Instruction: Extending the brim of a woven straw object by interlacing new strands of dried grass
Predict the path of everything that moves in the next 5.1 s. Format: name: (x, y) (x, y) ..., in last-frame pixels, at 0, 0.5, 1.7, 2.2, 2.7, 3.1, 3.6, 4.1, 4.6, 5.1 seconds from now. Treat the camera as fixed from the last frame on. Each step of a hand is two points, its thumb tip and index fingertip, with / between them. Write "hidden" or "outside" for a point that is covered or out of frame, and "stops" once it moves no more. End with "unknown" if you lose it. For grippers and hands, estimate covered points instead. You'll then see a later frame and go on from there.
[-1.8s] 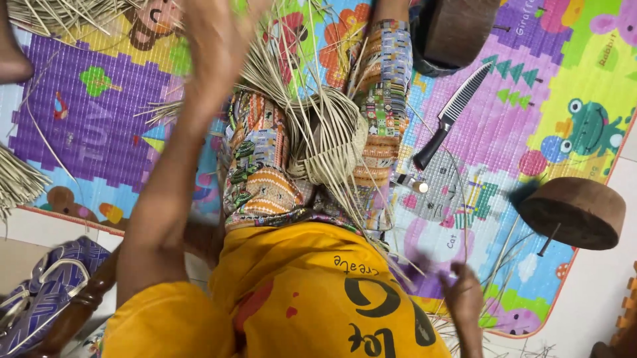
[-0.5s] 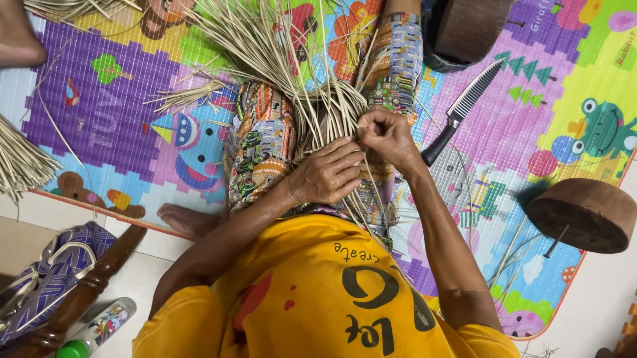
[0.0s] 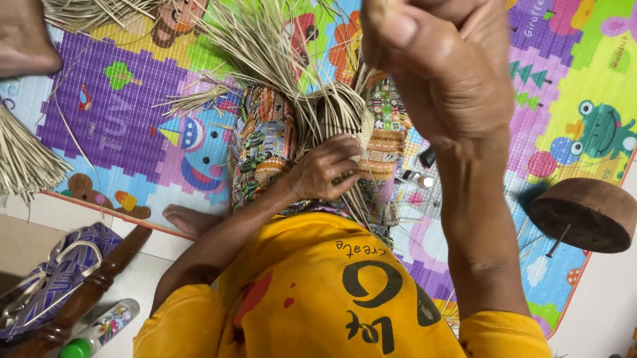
left hand: (358, 173)/(355, 172) (340, 127)/(334, 124) (301, 148)/(304, 146) (299, 149)/(301, 147) (209, 52)/(208, 52) (215, 159)/(214, 150) (228, 150)/(231, 143) (298, 147)/(298, 141) (306, 151)/(304, 146) (310, 145)/(311, 130)
right hand: (373, 34)/(386, 32) (368, 131)/(364, 125) (317, 147)/(322, 143) (299, 138)/(305, 143) (301, 142)/(311, 148) (297, 139)/(306, 145) (294, 140)/(302, 149) (362, 117)/(363, 110) (320, 145)/(337, 118) (327, 142)/(328, 142)

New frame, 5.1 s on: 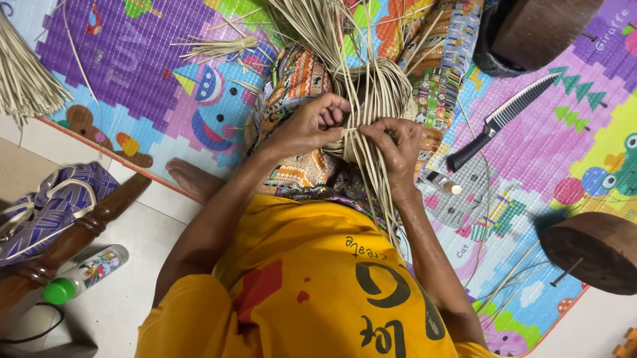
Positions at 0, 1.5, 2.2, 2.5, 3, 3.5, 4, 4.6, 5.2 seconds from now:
left hand: (343, 131)/(346, 113) (340, 134)/(338, 128) (343, 134)/(349, 128) (347, 134)/(350, 127) (348, 136)/(351, 132) (349, 134)/(353, 132) (348, 136)/(353, 115) (352, 138)/(357, 105) (349, 128)/(357, 94)
right hand: (363, 131)/(365, 132) (347, 144)/(353, 148) (353, 139)/(361, 147) (356, 140)/(361, 145) (358, 139)/(359, 138) (356, 141)/(358, 143) (357, 121)/(360, 124) (362, 129)/(362, 128) (363, 135)/(366, 131)

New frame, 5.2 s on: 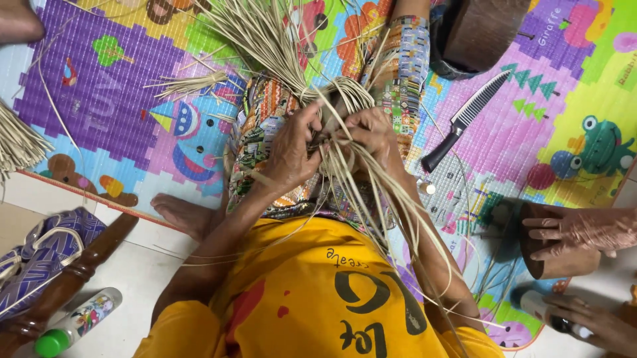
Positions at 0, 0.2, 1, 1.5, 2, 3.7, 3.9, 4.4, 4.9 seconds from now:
woven straw piece on a wooden mold: (338, 123) (342, 119) (340, 120) (340, 123) (346, 122) (337, 161) (346, 124) (346, 130) (349, 124)
left hand: (323, 138)/(324, 105) (322, 144)/(331, 136) (323, 143)/(333, 129) (329, 140)/(333, 126) (332, 141)/(333, 123) (335, 133)/(331, 128) (343, 149)/(335, 126) (344, 143)/(338, 133) (343, 148)/(339, 134)
right hand: (336, 142)/(340, 139) (337, 148)/(342, 153) (340, 152)/(346, 155) (344, 140)/(344, 137) (341, 154)/(343, 149) (359, 137)/(360, 132) (362, 138)/(350, 135) (355, 148)/(348, 141) (360, 151)/(356, 147)

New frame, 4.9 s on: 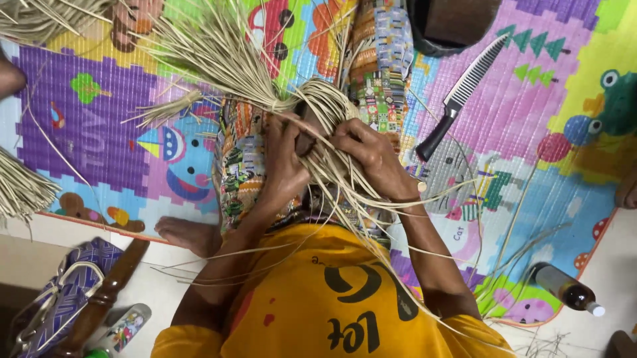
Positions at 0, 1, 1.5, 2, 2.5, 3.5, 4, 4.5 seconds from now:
left hand: (320, 148)/(313, 135) (335, 141)/(319, 126) (337, 140)/(303, 110) (337, 142)/(317, 94) (337, 141)/(327, 124) (347, 146)/(327, 128) (346, 145)/(331, 134) (340, 141)/(324, 129)
right hand: (335, 151)/(328, 147) (343, 133)/(337, 133) (363, 161)/(378, 120) (335, 125)/(323, 113) (366, 127)/(363, 125) (344, 150)/(341, 146) (345, 152)/(345, 149) (338, 122)/(339, 122)

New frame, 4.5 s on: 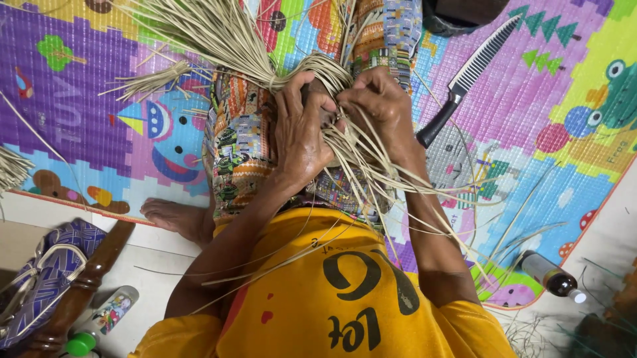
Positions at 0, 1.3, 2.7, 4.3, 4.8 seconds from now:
woven straw piece on a wooden mold: (322, 109) (329, 109) (328, 133) (329, 133) (322, 119)
left hand: (343, 122)/(327, 108) (320, 118)/(333, 110) (306, 85)/(336, 86) (331, 117)/(344, 109) unknown
right hand: (341, 100)/(343, 100) (365, 161)/(364, 160) (314, 160)/(410, 59) (363, 162)/(366, 144) (366, 216)/(363, 216)

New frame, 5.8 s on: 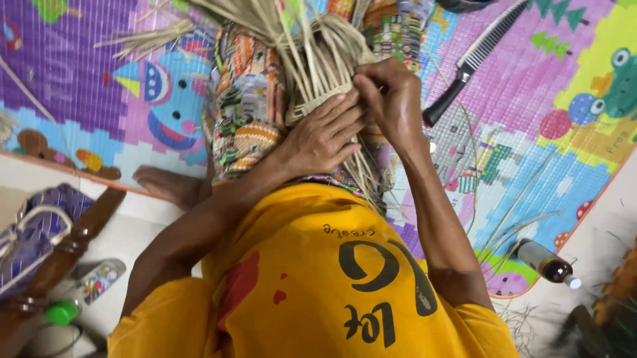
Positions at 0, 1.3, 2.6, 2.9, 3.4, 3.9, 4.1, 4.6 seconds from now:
woven straw piece on a wooden mold: (328, 76) (342, 73) (334, 79) (330, 72) stops
left hand: (358, 145)/(366, 115) (357, 126)/(359, 119) (305, 102)/(306, 96) (301, 99)/(300, 98) (182, 13)/(181, 8) (207, 130)/(200, 107) (221, 126)/(217, 104) (229, 74)/(230, 68)
right hand: (361, 79)/(360, 74) (173, 195)/(179, 185) (369, 86)/(369, 68) (321, 82)/(321, 81) (305, 87)/(312, 96) (300, 88)/(307, 97) (293, 92)/(300, 103) (297, 90)/(302, 96)

